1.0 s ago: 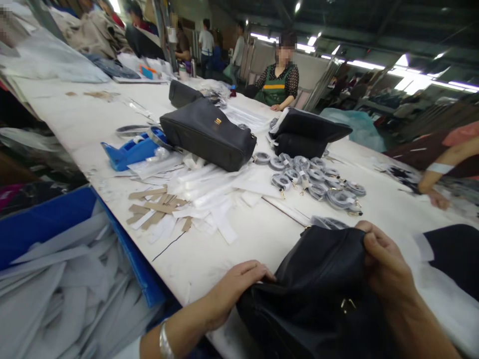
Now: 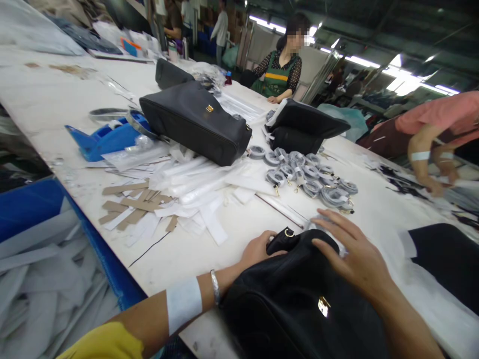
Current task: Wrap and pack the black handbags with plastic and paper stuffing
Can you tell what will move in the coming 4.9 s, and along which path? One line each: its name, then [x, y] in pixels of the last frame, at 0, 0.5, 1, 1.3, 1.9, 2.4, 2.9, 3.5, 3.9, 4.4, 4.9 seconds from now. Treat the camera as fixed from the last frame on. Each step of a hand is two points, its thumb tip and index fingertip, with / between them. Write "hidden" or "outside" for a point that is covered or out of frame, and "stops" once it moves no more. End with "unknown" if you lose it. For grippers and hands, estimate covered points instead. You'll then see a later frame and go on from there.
black handbag with wrapped handles: [303, 304] [303, 307] [307, 313] [311, 304] [321, 303] [309, 298] [314, 290] [311, 285] [318, 281] [319, 277] [326, 280]
left hand: [289, 252]/[280, 238] [276, 248]/[279, 232] [280, 254]/[285, 247] [254, 251]/[253, 260] [272, 316]/[275, 294] [275, 322]/[268, 290] [277, 299]/[277, 276] [278, 300]/[272, 275] [287, 281]/[279, 270] [282, 283]/[271, 265] [290, 309]/[283, 264]
right hand: [314, 239]/[311, 221] [270, 283]/[255, 265] [276, 274]/[263, 269] [280, 266]/[264, 262] [288, 292]/[274, 273] [285, 283]/[281, 269] [290, 274]/[294, 259] [294, 249]/[299, 247] [297, 245]/[290, 237] [289, 265]/[279, 253] [288, 240]/[284, 254]

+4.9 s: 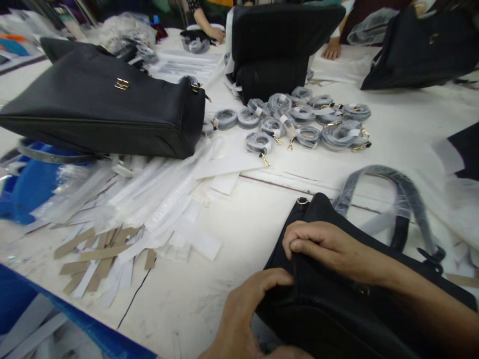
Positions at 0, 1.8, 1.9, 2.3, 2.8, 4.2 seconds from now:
black handbag with wrapped handles: [359, 299] outside outside outside [348, 356] outside
right hand: [289, 243]/[289, 259] outside outside outside outside outside

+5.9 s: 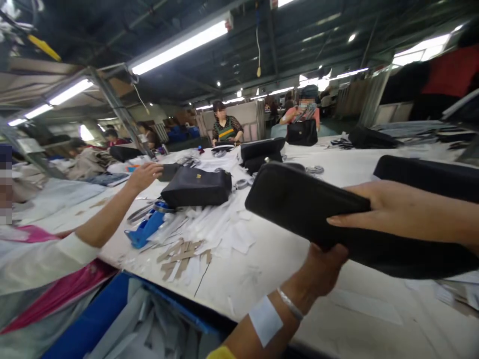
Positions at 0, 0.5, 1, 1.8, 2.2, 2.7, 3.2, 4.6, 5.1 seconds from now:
black handbag with wrapped handles: [344, 221] [322, 267] [323, 264] [345, 281] [339, 288] [339, 279] [314, 267] [295, 240] [290, 236]
left hand: [348, 246]/[344, 226] [323, 280]/[340, 277] [388, 316]/[377, 303] [233, 263]/[236, 253] [287, 310]/[277, 286] [282, 268]/[274, 260] [267, 266]/[260, 258] unknown
right hand: [330, 221]/[335, 222] [301, 260]/[297, 251] [312, 256]/[302, 245] [336, 307]/[320, 299] [386, 335]/[359, 290] [423, 308]/[425, 295] [391, 300]/[394, 293] [277, 218]/[281, 219] [264, 212]/[266, 215]

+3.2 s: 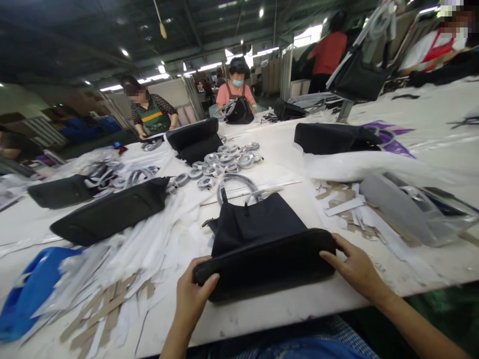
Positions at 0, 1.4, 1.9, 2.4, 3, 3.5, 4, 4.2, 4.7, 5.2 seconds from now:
black handbag with wrapped handles: [262, 249] [240, 229] [234, 229] [220, 223] [232, 212] [242, 220] [242, 221] [237, 217] [238, 216] [237, 220]
right hand: [318, 250]/[319, 241] [221, 212]/[226, 210] [206, 210]/[211, 211] [220, 208]/[214, 209] [213, 210]/[210, 210] [220, 198]/[218, 199] [220, 195]/[218, 195] [219, 194]/[217, 195] [217, 196]/[217, 198] [214, 207]/[218, 206]

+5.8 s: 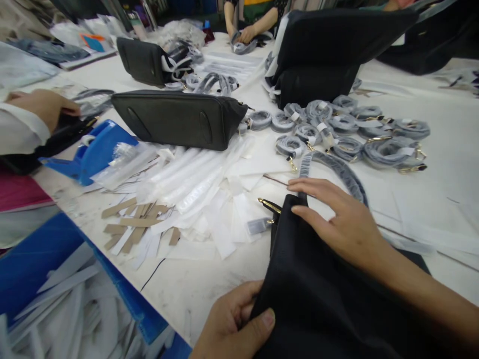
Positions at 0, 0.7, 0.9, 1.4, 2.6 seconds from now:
black handbag with wrapped handles: [341, 297] [360, 312] [364, 340] outside outside
left hand: [278, 313]/[284, 295] [256, 322]/[262, 358] [262, 310]/[254, 330] outside/[259, 339] [250, 353]/[245, 312]
right hand: [295, 210]/[287, 193] [294, 335]/[270, 269] [289, 322]/[267, 275] [291, 315]/[267, 283] outside

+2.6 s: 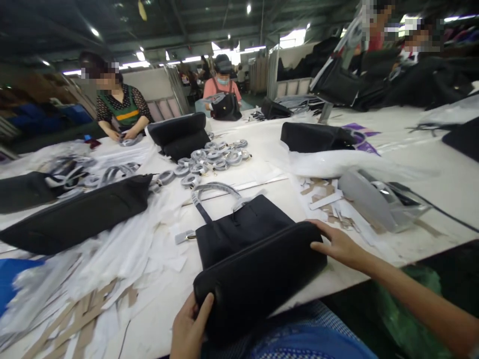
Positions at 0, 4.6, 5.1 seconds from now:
black handbag with wrapped handles: [254, 261] [245, 239] [264, 249]
long clear plastic sleeve: hidden [156, 170] [243, 149]
left hand: [211, 290]/[210, 285] [254, 264]/[248, 241] [252, 262]/[250, 241]
right hand: [309, 243]/[301, 225] [176, 176]/[176, 182] unknown

